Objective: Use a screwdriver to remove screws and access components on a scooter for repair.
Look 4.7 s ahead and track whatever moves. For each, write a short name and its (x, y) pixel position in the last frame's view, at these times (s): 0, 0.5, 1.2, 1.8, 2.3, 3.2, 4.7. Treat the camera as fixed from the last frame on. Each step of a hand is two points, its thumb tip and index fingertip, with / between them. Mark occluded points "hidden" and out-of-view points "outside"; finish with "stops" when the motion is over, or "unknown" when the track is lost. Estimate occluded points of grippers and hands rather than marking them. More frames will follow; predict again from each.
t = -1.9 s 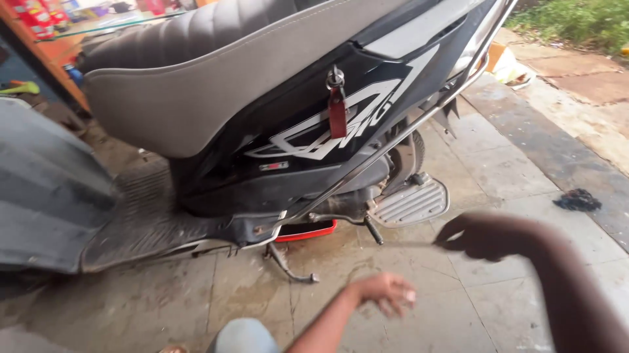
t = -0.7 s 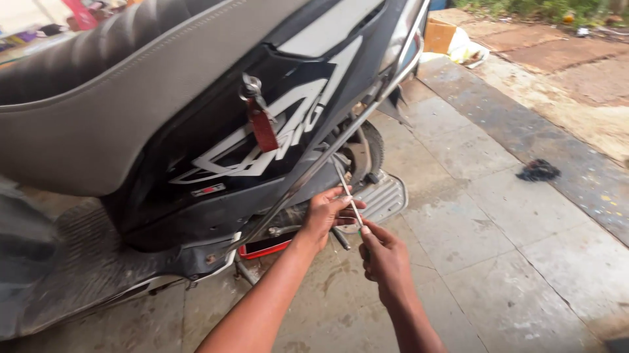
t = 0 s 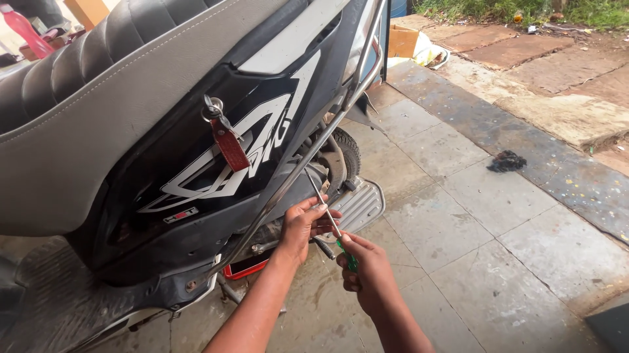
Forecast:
green-handled screwdriver: (330, 218) (337, 211) (334, 213) (339, 216) (340, 219) (341, 213) (345, 222)
left hand: (322, 205)/(327, 197) (339, 211)/(349, 214) (335, 208)/(348, 217) (337, 206)/(348, 210) (334, 202)/(348, 207) (339, 209)/(351, 213) (342, 212)/(350, 215)
right hand: (347, 238)/(337, 232) (353, 225)/(340, 230) (347, 237)/(344, 252) (358, 246)/(365, 230) (374, 233)/(348, 242) (353, 240)/(345, 247) (365, 250)/(367, 237)

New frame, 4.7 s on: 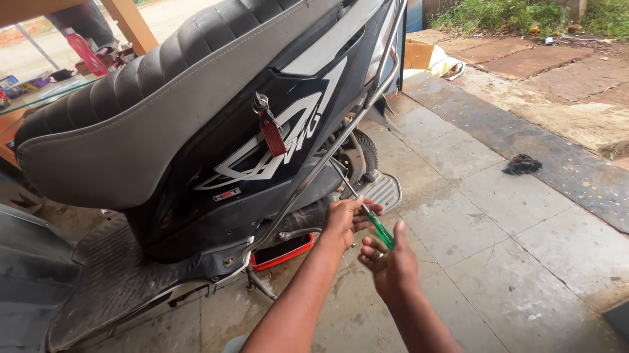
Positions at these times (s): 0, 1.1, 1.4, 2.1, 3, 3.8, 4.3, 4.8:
green-handled screwdriver: (365, 206) (362, 211) (362, 205) (415, 192) (410, 187) (412, 189) (413, 191) (438, 175)
left hand: (362, 197)/(369, 201) (340, 166)/(329, 162) (335, 161)/(329, 164) (328, 157)/(322, 159) (322, 167)/(317, 168) (324, 166)/(319, 158) (325, 166)/(324, 151) (396, 220)/(390, 222)
right hand: (383, 228)/(385, 218) (371, 237)/(378, 218) (373, 233)/(379, 217) (424, 211)/(424, 198) (426, 208)/(430, 196) (428, 209)/(430, 197) (429, 211)/(431, 199) (449, 205)/(452, 192)

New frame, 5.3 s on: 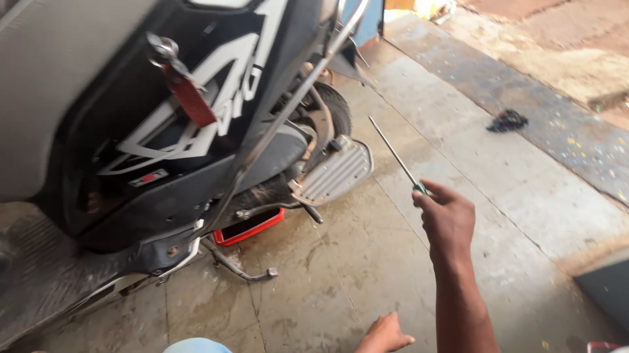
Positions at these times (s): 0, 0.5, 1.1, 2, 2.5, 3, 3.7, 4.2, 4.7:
green-handled screwdriver: (404, 168) (377, 199) (345, 208) (338, 203) (340, 199) (340, 199) (341, 195) stops
silver folding footrest: (334, 174) (334, 174) (330, 170) (326, 157) (325, 155) (325, 156) (312, 146) (317, 150) (310, 154)
left hand: (405, 334)/(397, 329) (327, 203)/(330, 199) (333, 206)/(327, 182) (312, 174)/(314, 163) (313, 173)/(312, 160) (312, 173)/(313, 161) (299, 175)/(275, 162) (308, 180)/(280, 165) (301, 182)/(280, 166)
right hand: (414, 194)/(420, 180) (392, 218)/(392, 214) (356, 226)/(354, 219) (351, 224)/(348, 216) (354, 222)/(352, 215) (355, 222)/(351, 215) (358, 210)/(347, 210) (352, 210)/(343, 210) (349, 209)/(342, 208)

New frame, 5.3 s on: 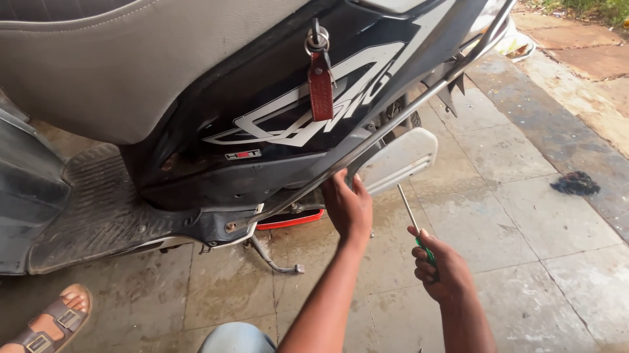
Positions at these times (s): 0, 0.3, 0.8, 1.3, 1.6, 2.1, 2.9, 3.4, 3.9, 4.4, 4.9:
silver folding footrest: (395, 162) (393, 165) (393, 165) (393, 165) (393, 165) (393, 165) (412, 182) (408, 177) (394, 162) stops
left hand: (359, 179)/(349, 170) (404, 206)/(407, 221) (409, 212)/(415, 221) (411, 211)/(418, 221) (410, 213)/(418, 220) (402, 211)/(408, 216) (390, 205)/(388, 197) (387, 194)/(383, 190) (367, 176)/(364, 172) (390, 190)/(389, 208) (409, 207)/(416, 215)
right hand: (424, 233)/(410, 230) (419, 231)/(407, 229) (420, 236)/(408, 234) (420, 238)/(412, 245) (419, 235)/(414, 241) (415, 234)/(409, 235) (422, 237)/(404, 235) (423, 240)/(405, 237) (429, 236)/(408, 231) (420, 234)/(409, 231) (430, 222)/(416, 225)

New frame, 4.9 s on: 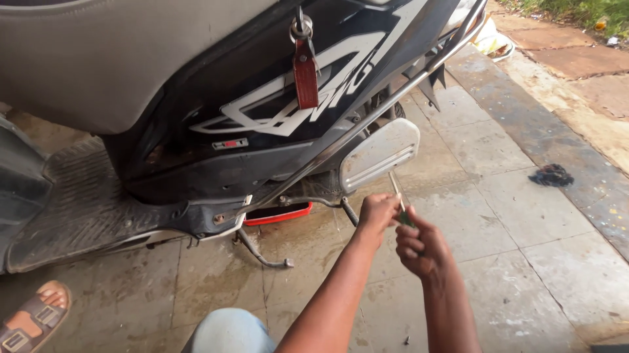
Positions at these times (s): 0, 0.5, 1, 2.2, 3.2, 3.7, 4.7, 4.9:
green-handled screwdriver: (400, 199) (391, 210) (392, 208) (397, 204) stops
silver folding footrest: (379, 154) (379, 151) (392, 163) (388, 158) stops
left hand: (395, 196)/(402, 202) (360, 171)/(338, 162) (372, 177)/(368, 171) (369, 171)/(363, 165) (403, 199)/(405, 215) (400, 200)/(407, 207) stops
right hand: (415, 208)/(401, 211) (404, 228)/(384, 228) (406, 229)/(387, 227) (409, 222)/(392, 219) (411, 222)/(417, 218) (405, 223)/(408, 223) (412, 224)/(405, 228) (411, 225)/(402, 227)

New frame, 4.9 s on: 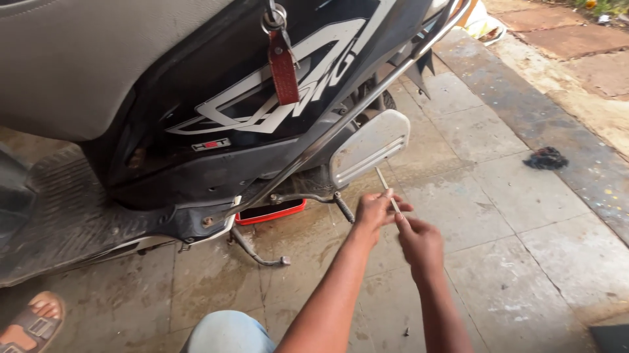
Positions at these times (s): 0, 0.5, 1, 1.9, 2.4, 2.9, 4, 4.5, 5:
right hand: (400, 216)/(391, 219) (397, 220)/(389, 222) (401, 218)/(408, 213) (396, 220)/(405, 217) (400, 223)/(411, 218) (396, 226)/(404, 220) (413, 237)/(415, 228) (411, 242)/(415, 231) (442, 242)/(418, 235)

